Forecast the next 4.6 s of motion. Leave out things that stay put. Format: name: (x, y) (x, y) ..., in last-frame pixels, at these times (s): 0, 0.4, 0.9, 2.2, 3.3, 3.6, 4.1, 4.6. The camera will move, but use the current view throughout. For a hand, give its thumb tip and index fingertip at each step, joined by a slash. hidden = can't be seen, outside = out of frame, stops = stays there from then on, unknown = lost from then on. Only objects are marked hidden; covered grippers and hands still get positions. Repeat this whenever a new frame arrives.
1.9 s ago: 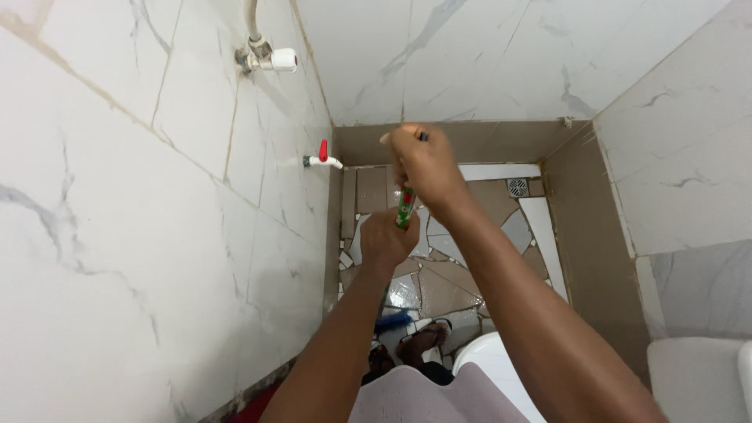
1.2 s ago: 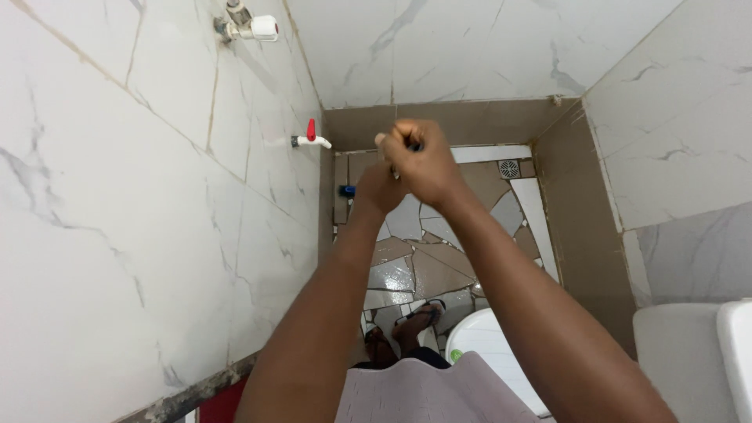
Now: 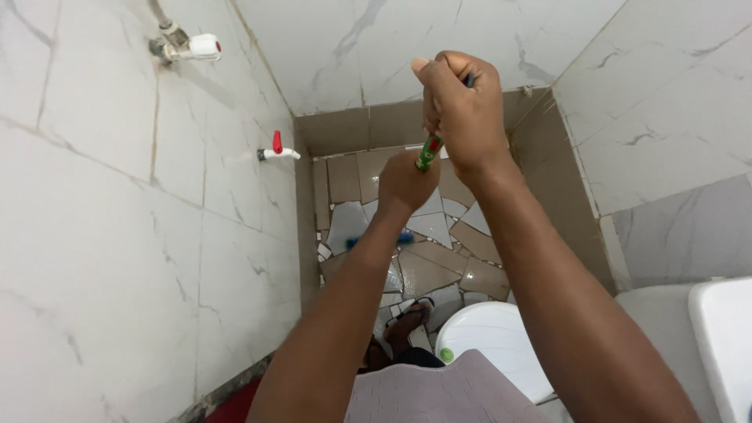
long-handled blue scrub broom: (424, 161) (432, 135) (439, 139) (479, 97) (506, 84) (535, 46) (514, 79) (548, 103)
left hand: (437, 152)/(426, 172) (444, 137)/(437, 136) (452, 139)/(444, 132) (488, 108)/(475, 118) (509, 108)/(492, 118) (534, 73)/(527, 78) (530, 98)/(532, 90) (553, 125)/(539, 130)
right hand: (421, 65)/(450, 105) (427, 89)/(453, 115) (434, 73)/(456, 104) (484, 36)/(504, 68) outside outside (529, 20)/(547, 44) (580, 18)/(593, 45)

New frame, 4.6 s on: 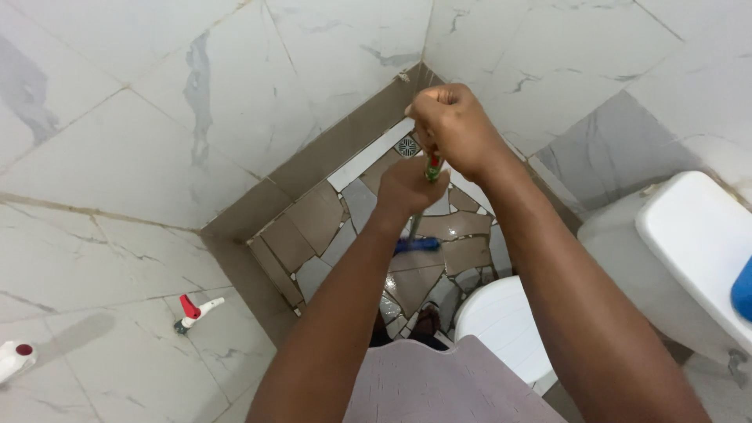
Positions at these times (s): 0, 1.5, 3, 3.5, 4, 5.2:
long-handled blue scrub broom: (431, 175) (508, 156) (450, 197) (453, 253) (463, 304) outside
left hand: (448, 175)/(437, 179) (507, 164)/(495, 168) (460, 187)/(449, 178) (457, 229)/(443, 244) (463, 267)/(449, 287) (486, 378)/(475, 375)
right hand: (413, 106)/(441, 131) (515, 96)/(543, 128) (459, 166)/(486, 187) (445, 186)/(457, 207) (465, 253)/(490, 281) outside

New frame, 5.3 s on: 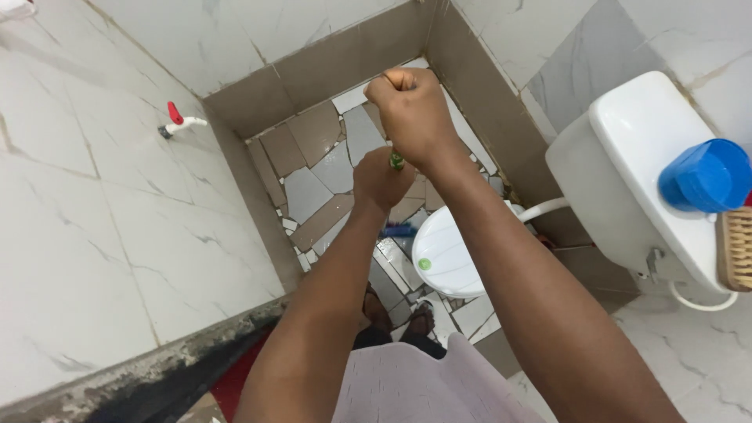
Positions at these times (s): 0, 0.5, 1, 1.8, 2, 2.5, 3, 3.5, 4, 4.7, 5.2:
long-handled blue scrub broom: (396, 162) (410, 195) (408, 179) (420, 213) (420, 221) (419, 201) (409, 200) (404, 205) (410, 200) (402, 205) (396, 228)
left hand: (407, 160)/(401, 175) (419, 179)/(411, 198) (423, 171)/(416, 173) (424, 201)/(411, 224) (426, 211)/(413, 231) (424, 185)/(421, 193) (421, 191)/(411, 204) (413, 197)/(399, 222) (422, 195)/(406, 215) (421, 193)/(403, 186) (409, 214)/(409, 223)
right hand: (374, 88)/(392, 117) (390, 110)/(414, 147) (388, 149)/(425, 171) (406, 147)/(425, 170) (411, 150)/(427, 174) (395, 152)/(432, 187) (385, 147)/(424, 175) (378, 142)/(402, 169) (388, 127)/(422, 154) (381, 186)/(417, 203) (364, 184)/(401, 205)

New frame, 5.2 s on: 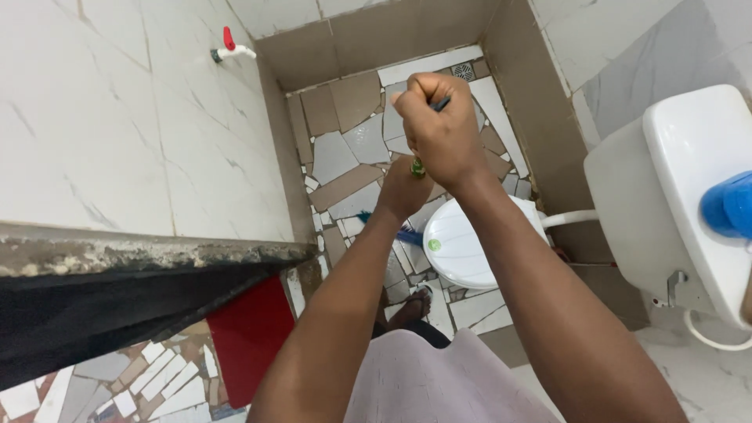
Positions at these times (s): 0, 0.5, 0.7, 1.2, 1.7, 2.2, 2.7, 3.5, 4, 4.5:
long-handled blue scrub broom: (418, 169) (437, 180) (445, 164) (430, 169) (416, 187) (391, 174) (384, 178) (401, 204) (428, 147) (448, 140)
left hand: (433, 169)/(431, 179) (455, 173)/(444, 188) (461, 160)/(449, 170) (451, 158)/(443, 162) (428, 172)/(423, 190) (400, 153)/(395, 164) (397, 164)/(391, 168) (422, 186)/(410, 212) (444, 135)/(437, 139) (458, 147)/(452, 141)
right hand: (398, 97)/(430, 125) (443, 88)/(470, 123) (443, 88)/(476, 126) (417, 161)/(454, 163) (403, 127)/(434, 156) (371, 148)/(411, 165) (373, 154)/(401, 174) (378, 114)/(396, 142) (428, 91)/(458, 129) (454, 100)/(475, 129)

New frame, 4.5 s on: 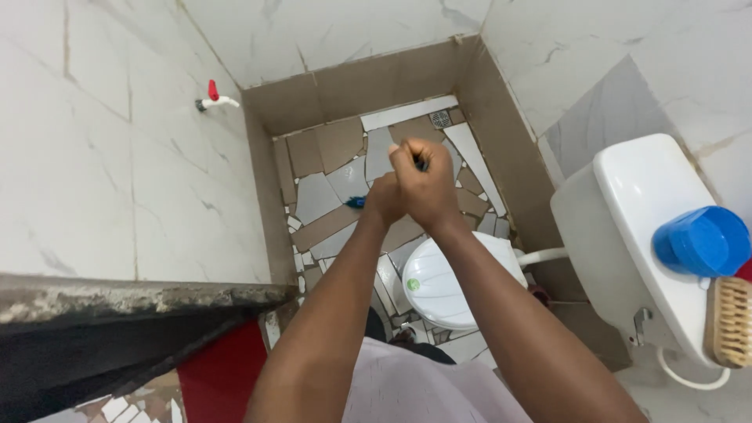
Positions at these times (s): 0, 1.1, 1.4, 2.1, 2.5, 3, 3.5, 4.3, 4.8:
long-handled blue scrub broom: (402, 183) (437, 36) (463, 47) (488, 66) (483, 74) (467, 76) (461, 106) (446, 189) (437, 243)
left hand: (417, 190)/(413, 184) (471, 84)/(457, 94) (491, 78)/(489, 83) (508, 106)/(514, 111) (495, 116)/(482, 122) (479, 120)/(459, 129) (468, 158)/(447, 162) (453, 240)/(429, 237) (434, 284)/(428, 279)
right hand: (394, 149)/(414, 174) outside outside/(470, 0) outside/(510, 10) outside/(508, 15) outside/(498, 13) (506, 27)/(476, 51) (526, 108)/(482, 140) (503, 215)/(459, 233)

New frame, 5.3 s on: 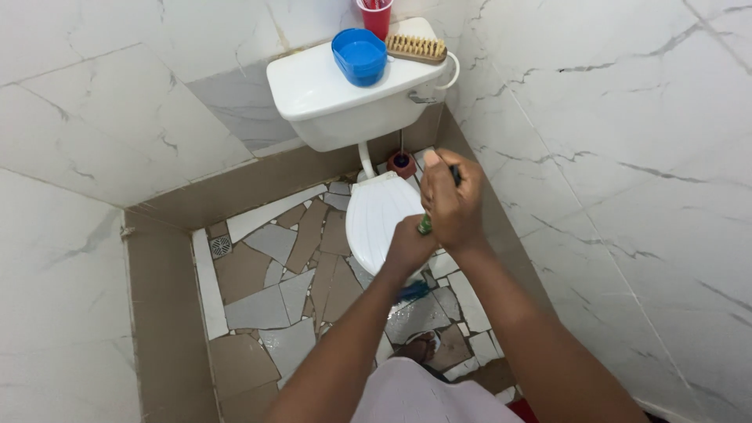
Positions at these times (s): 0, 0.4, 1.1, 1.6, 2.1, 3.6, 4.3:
long-handled blue scrub broom: (424, 227) (433, 221) (463, 249) (482, 250) (541, 227) (569, 221) (548, 156)
left hand: (446, 233)/(440, 237) (450, 220)/(444, 235) (480, 250)/(472, 263) (500, 247)/(494, 249) (557, 224)/(546, 237) (570, 235)/(553, 248) (548, 161)/(539, 162)
right hand: (431, 156)/(441, 194) (433, 151)/(450, 187) (462, 184)/(480, 221) (482, 211)/(510, 243) (587, 156)/(601, 203) (595, 151)/(622, 188) (596, 98)/(609, 136)

